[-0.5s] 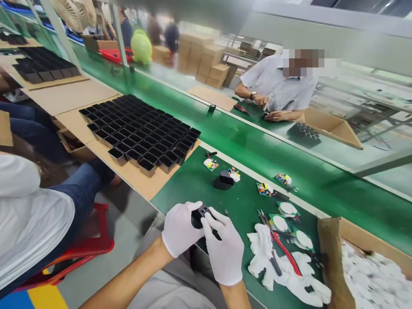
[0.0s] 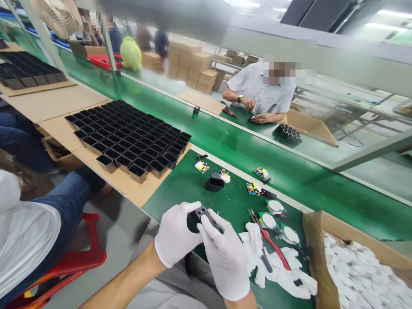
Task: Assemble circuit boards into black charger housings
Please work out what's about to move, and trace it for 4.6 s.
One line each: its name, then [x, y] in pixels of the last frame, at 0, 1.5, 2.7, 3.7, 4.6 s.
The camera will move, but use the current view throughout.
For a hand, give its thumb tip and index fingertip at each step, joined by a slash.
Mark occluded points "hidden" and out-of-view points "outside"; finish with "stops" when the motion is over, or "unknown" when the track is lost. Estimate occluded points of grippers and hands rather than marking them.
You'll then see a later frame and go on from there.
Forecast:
black charger housing with board inside: [197, 218] [195, 220] [200, 218] [223, 232] [210, 251]
black tweezers: [216, 223] [218, 220] [217, 215] hidden [228, 219]
left hand: [199, 217]/[197, 202] [174, 190]/[174, 181] [179, 197]/[181, 189] [223, 245]/[224, 211] [206, 264]/[212, 232]
right hand: [204, 222]/[202, 211] [195, 225]/[193, 213] [197, 223]/[197, 212] [227, 230]/[218, 225] [223, 231]/[223, 240]

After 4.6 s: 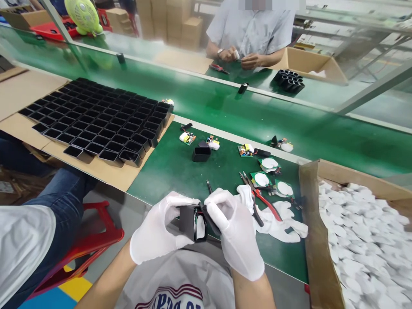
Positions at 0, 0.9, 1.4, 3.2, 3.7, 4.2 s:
black charger housing with board inside: [192, 222] [185, 206] [190, 219] [181, 220] stops
black tweezers: [210, 188] [213, 193] [208, 202] hidden [199, 226] [201, 234]
left hand: [193, 234]/[195, 204] [195, 219]/[184, 200] [191, 234]/[191, 203] [189, 208]/[180, 215] [191, 211]/[181, 217] [189, 209]/[178, 218]
right hand: [203, 202]/[206, 210] [215, 214]/[212, 208] [209, 205]/[208, 198] unknown

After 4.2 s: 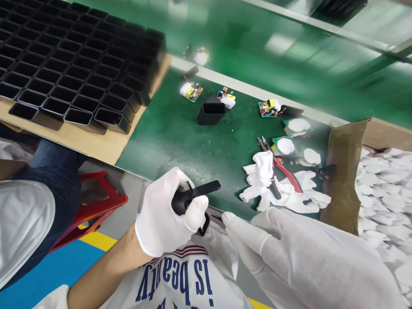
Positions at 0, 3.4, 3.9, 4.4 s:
black charger housing with board inside: [191, 206] [195, 215] [196, 215] [188, 210]
black tweezers: [218, 219] hidden hidden [241, 245]
left hand: [201, 190]/[186, 202] [210, 201]/[195, 207] [210, 202]/[196, 207] [184, 200]/[184, 193]

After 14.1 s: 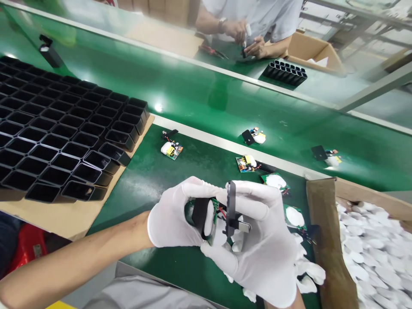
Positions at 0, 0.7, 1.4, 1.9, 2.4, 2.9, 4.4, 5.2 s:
black charger housing: [200, 215] [200, 206] [192, 182] [208, 200] [198, 177] [199, 177] [139, 246] [138, 248]
circuit board with black plug cap: [212, 219] [209, 207] [200, 176] [216, 190] [206, 172] [208, 171] [152, 245] [153, 246]
circuit board with black plug cap: [332, 159] [332, 159] [332, 159] [332, 159] [271, 134] hidden [214, 189] [214, 189]
left hand: [228, 241]/[221, 194] [226, 230]/[216, 193] [222, 205]/[202, 166] [233, 214]/[220, 185] [214, 191]/[206, 160] [217, 193]/[210, 163] [161, 256]/[151, 224] [157, 257]/[153, 225]
right hand: [198, 231]/[217, 198] [208, 213]/[213, 193] [196, 216]/[207, 182] [207, 210]/[226, 174] [260, 132]/[266, 127] unknown

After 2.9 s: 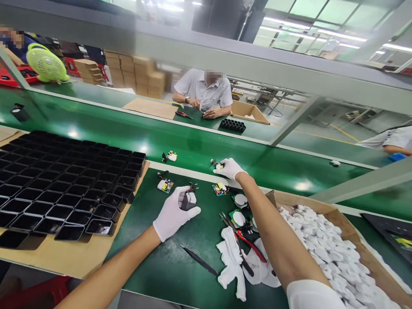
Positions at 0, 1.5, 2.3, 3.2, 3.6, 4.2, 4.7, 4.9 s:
black charger housing: [186, 201] [149, 261] [149, 263] [148, 253] [153, 253] [193, 263] [180, 260] [171, 248]
circuit board with black plug cap: [191, 196] [159, 257] [160, 258] [158, 247] [162, 244] [173, 238] [183, 232] [178, 236]
left hand: [199, 209]/[192, 190] [167, 266]/[158, 239] [164, 269]/[158, 241] [165, 259]/[154, 234] [166, 252]/[156, 233] [196, 274]/[192, 242] [188, 280]/[175, 245] [153, 267]/[148, 235]

